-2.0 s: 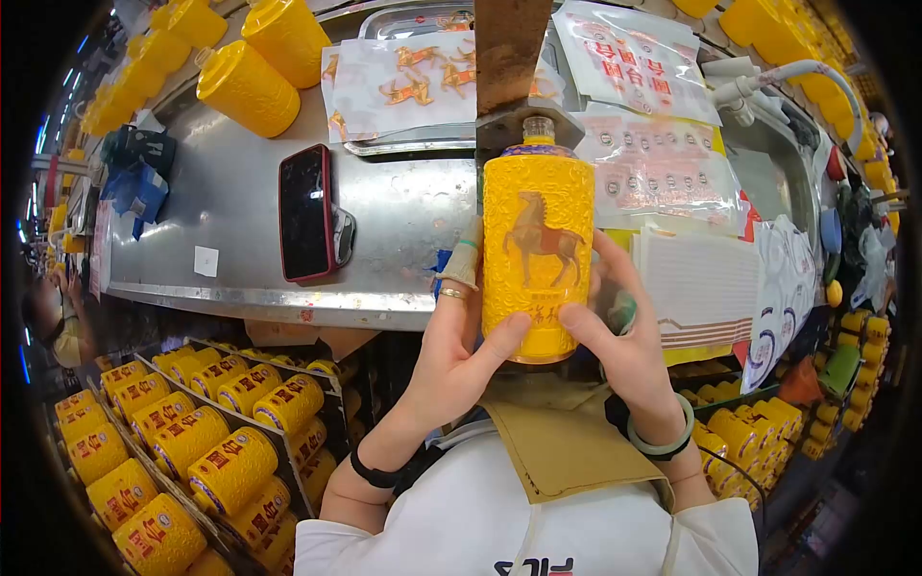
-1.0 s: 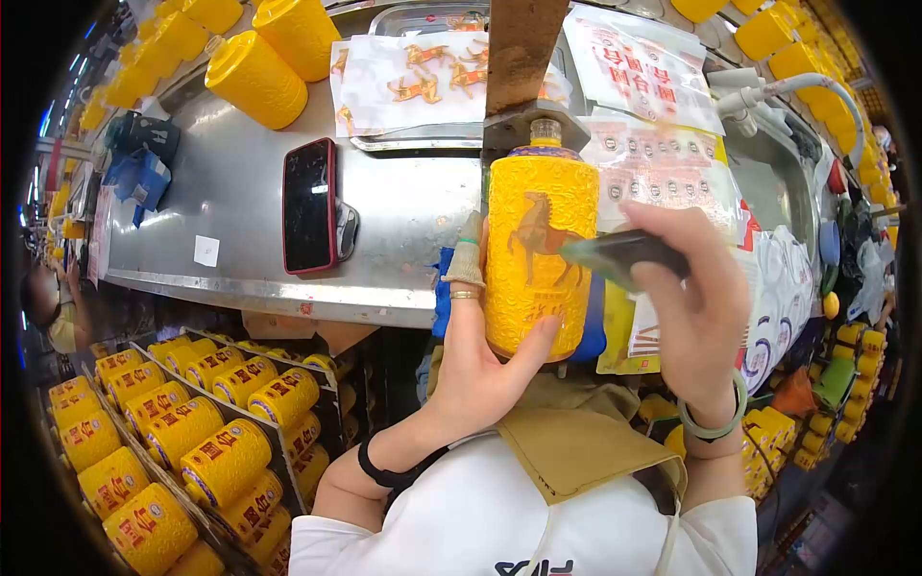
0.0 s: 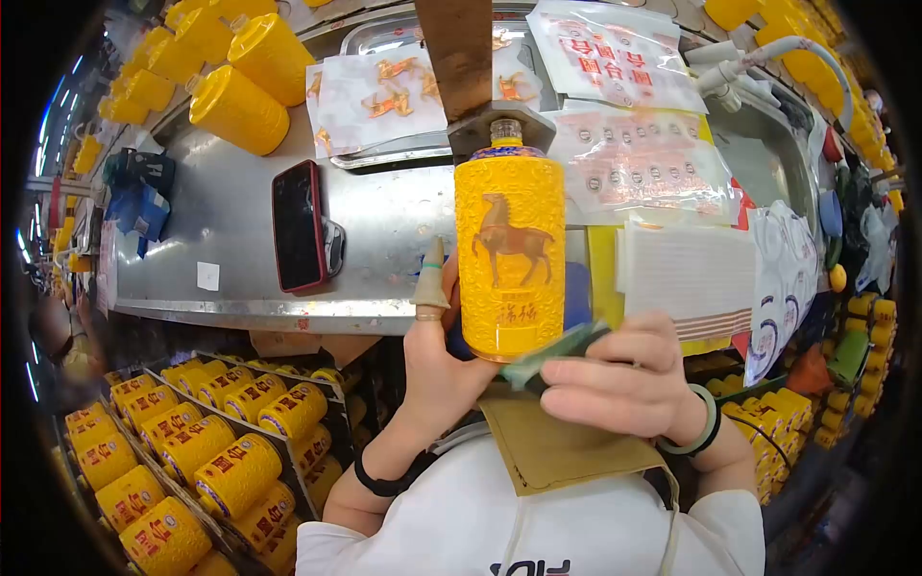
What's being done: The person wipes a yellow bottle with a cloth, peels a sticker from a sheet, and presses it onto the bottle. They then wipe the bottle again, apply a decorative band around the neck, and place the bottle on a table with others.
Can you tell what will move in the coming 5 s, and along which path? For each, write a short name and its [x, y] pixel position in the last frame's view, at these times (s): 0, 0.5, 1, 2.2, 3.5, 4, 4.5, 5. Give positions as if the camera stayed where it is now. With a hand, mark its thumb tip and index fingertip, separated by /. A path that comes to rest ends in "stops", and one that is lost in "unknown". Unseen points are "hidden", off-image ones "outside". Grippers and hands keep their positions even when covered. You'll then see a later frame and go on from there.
green and black squeegee: [555, 354] [545, 274] [575, 326] [576, 349] [592, 256] [610, 200] [536, 209] [530, 264]
left hand: [525, 345]/[439, 241] [529, 336]/[450, 245] [522, 344]/[443, 246] [525, 342]/[448, 245] [506, 336]/[520, 269] [510, 326]/[476, 254] [514, 339]/[459, 264] [498, 339]/[451, 263]
right hand: [568, 391]/[542, 400] [565, 289]/[552, 236] [578, 319]/[584, 277] [588, 329]/[603, 315] [600, 244]/[612, 213] [624, 195]/[615, 160] [566, 176]/[533, 120] [570, 268]/[556, 255]

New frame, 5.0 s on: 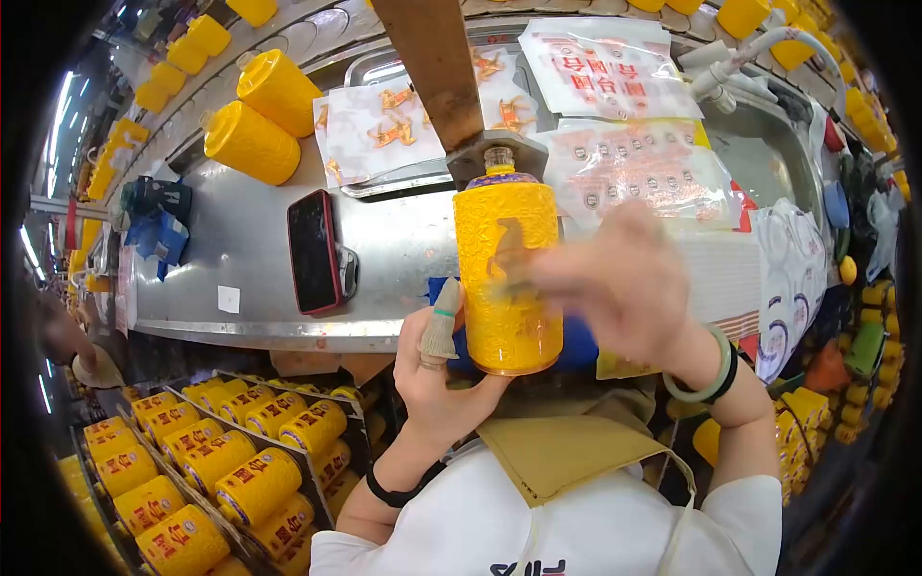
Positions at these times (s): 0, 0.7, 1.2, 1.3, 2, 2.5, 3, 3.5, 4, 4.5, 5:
green and black squeegee: [519, 284] [583, 258] [628, 243] [640, 236] [638, 275] [614, 258] [566, 314] [528, 391] [660, 299] [616, 284] [587, 251]
left hand: [502, 353]/[453, 284] [504, 354]/[455, 287] [494, 343]/[483, 312] [503, 375]/[528, 355] [538, 349]/[440, 261] [526, 348]/[455, 281] [518, 352]/[458, 285] [498, 356]/[439, 279] [526, 341]/[470, 244] [571, 373]/[549, 272] [548, 372]/[511, 281]
right hand: [557, 285]/[540, 275] [589, 260]/[595, 226] [637, 232]/[641, 208] [650, 227]/[653, 202] [651, 251]/[642, 221] [623, 266]/[630, 228] [579, 360]/[564, 341] [556, 417]/[531, 422] [672, 302]/[692, 259] [626, 284]/[641, 244] [596, 251]/[599, 209]

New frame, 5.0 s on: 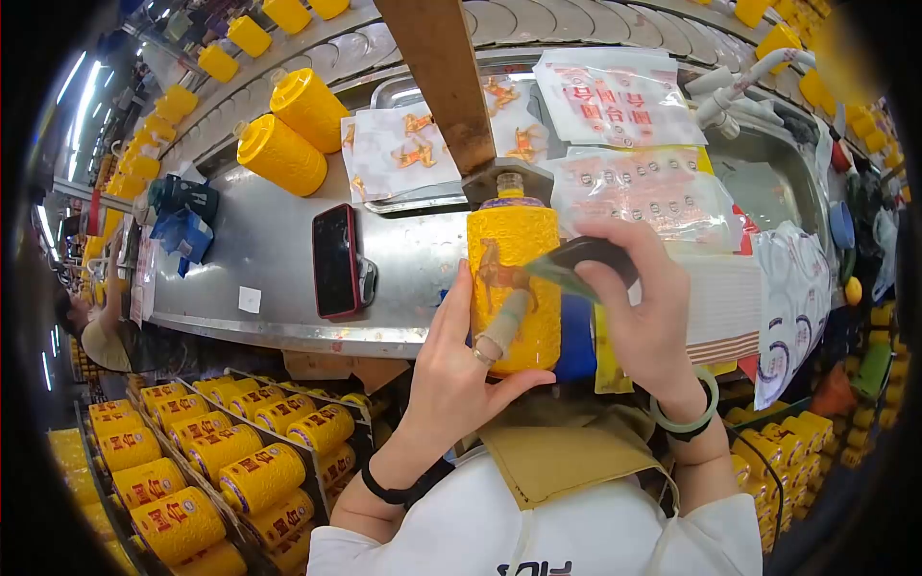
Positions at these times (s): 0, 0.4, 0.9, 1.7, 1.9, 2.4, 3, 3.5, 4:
yellow bottle with horse decal: [514, 285] [514, 288] [514, 287] [476, 350] [501, 358] [751, 545] [731, 524] [749, 552] hidden
green and black squeegee: [579, 266] [544, 275] [588, 273] [701, 327] [671, 363] outside [735, 540] [789, 542] [828, 215]
left hand: [545, 379]/[513, 292] [547, 397]/[467, 273] [430, 305]/[450, 246] [497, 406]/[467, 296] [509, 406]/[495, 282] [720, 473]/[799, 380] [728, 428]/[783, 370] [697, 379]/[738, 316] [507, 323]/[521, 250]
right hand: [588, 267]/[591, 230] [559, 285]/[550, 248] [587, 288]/[580, 259] [659, 308]/[655, 281] [656, 367]/[683, 343] [760, 573]/[766, 573] [740, 538]/[739, 540] [797, 529]/[797, 537] [808, 204]/[820, 182]

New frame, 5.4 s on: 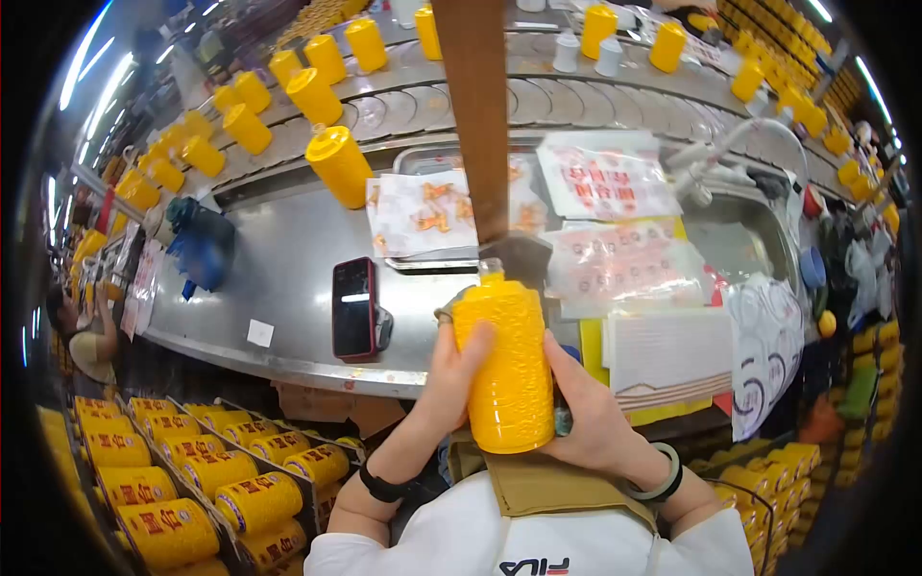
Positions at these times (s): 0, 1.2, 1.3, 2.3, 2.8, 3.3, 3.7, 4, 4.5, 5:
green and black squeegee: [562, 420] [660, 376] [658, 377] hidden hidden hidden hidden hidden hidden hidden
plain yellow bottle: [504, 363] [504, 335] [507, 335] [508, 334] [500, 334] [478, 344] [461, 356] [459, 352] [455, 352] [452, 347]
left hand: [464, 314]/[489, 300] [525, 348]/[490, 298] [523, 351]/[489, 299] [532, 395]/[483, 312] [523, 382]/[483, 310] [448, 325]/[460, 286] [434, 301]/[456, 274] [441, 293]/[469, 270] [440, 297]/[472, 279] [439, 295]/[473, 278]
right hand: [520, 437]/[543, 337] [644, 384]/[655, 375] [641, 383]/[649, 371] unknown

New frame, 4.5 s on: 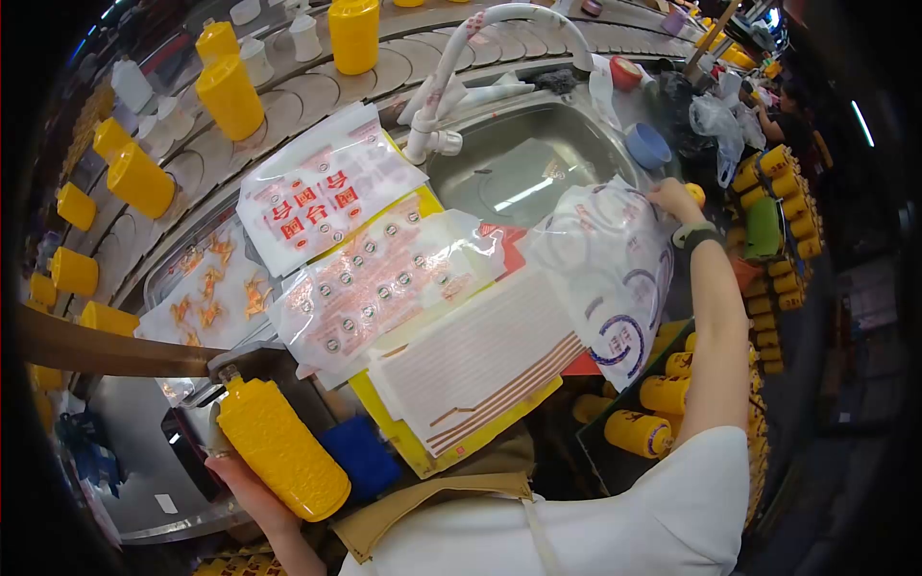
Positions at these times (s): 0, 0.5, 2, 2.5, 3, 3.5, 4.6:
green and black squeegee: hidden hidden hidden [462, 190] [291, 356] [244, 353] [217, 373]
plain yellow bottle: [282, 446] [281, 446] [285, 443] [269, 451] [262, 448] [242, 450] [238, 447]
purple decorative band decal: hidden hidden [500, 188] [427, 210] [258, 334] [230, 378] [207, 397]
left hand: [203, 457]/[226, 408] [201, 455]/[225, 407] [241, 456]/[234, 424] [262, 453]/[221, 403] [283, 451]/[213, 404] [280, 446]/[181, 420] [266, 436]/[193, 413]
right hand: [649, 197]/[653, 196] [646, 200]/[655, 197] [497, 170]/[511, 170] [420, 201]/[424, 208] [267, 366]/[244, 311] [225, 381]/[223, 323] [205, 406]/[193, 336]

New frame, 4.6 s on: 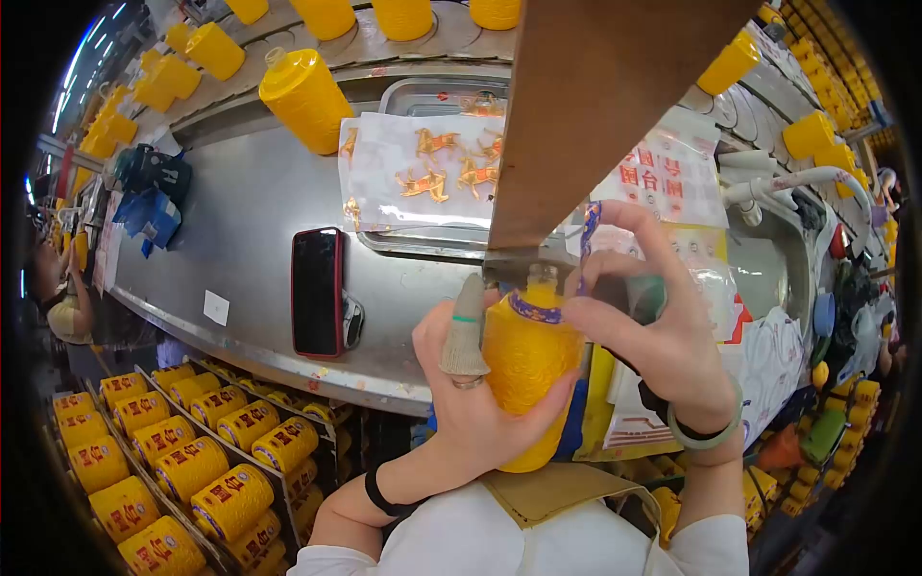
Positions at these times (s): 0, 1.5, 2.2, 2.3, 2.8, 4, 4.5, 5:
green and black squeegee: [634, 297] [649, 311] [641, 348] [648, 350] [646, 353] [625, 357] [617, 365] [628, 360]
purple decorative band decal: [565, 302] [547, 310] stops
left hand: [560, 373]/[497, 298] [545, 377]/[512, 304] [539, 393]/[508, 304] [541, 390]/[508, 303] [530, 389]/[502, 302] [558, 389]/[531, 307] stops
right hand: [569, 315]/[588, 220] [612, 321]/[624, 308] [594, 335]/[588, 312] [600, 334]/[595, 309] [601, 334]/[595, 312] [576, 339]/[584, 306] [563, 351]/[566, 316] [579, 346]/[581, 315]

